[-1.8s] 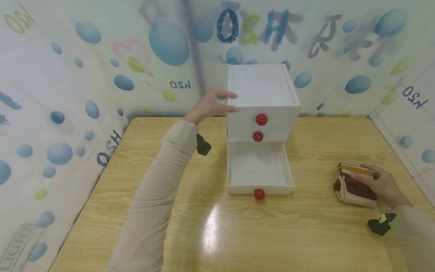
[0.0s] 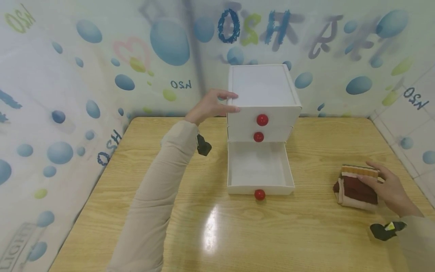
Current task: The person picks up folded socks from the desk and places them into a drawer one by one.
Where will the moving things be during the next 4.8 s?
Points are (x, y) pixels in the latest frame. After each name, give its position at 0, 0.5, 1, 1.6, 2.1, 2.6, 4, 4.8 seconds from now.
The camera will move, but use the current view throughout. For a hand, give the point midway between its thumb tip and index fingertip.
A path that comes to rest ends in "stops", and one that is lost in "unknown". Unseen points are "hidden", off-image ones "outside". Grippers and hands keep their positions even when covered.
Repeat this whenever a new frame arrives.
stack of folded socks (maroon, beige, striped): (357, 188) (355, 187) (351, 183) (343, 174) (329, 162) (303, 156) (261, 167) (256, 166)
right hand: (360, 166) (359, 166) (355, 163) (348, 153) (330, 144) (300, 138) (260, 149) (257, 149)

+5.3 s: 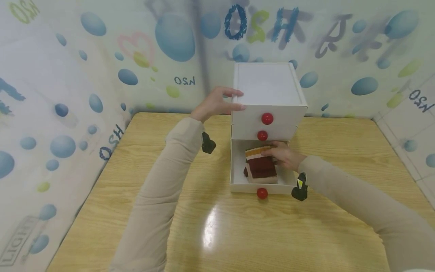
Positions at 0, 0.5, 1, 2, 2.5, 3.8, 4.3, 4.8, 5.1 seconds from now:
right hand: (259, 148) (260, 148) (263, 149) (273, 153) (279, 156) (265, 197) (262, 197) stops

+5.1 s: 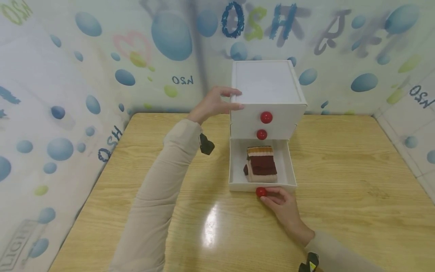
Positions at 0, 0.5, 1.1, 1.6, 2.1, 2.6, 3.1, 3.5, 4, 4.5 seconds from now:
white drawer with red knob: (262, 169) (262, 166) (262, 161) (261, 156) (260, 152) (259, 149) (258, 147) stops
right hand: (260, 195) (261, 190) (260, 178) (259, 168) (257, 159) (257, 155) (256, 151) stops

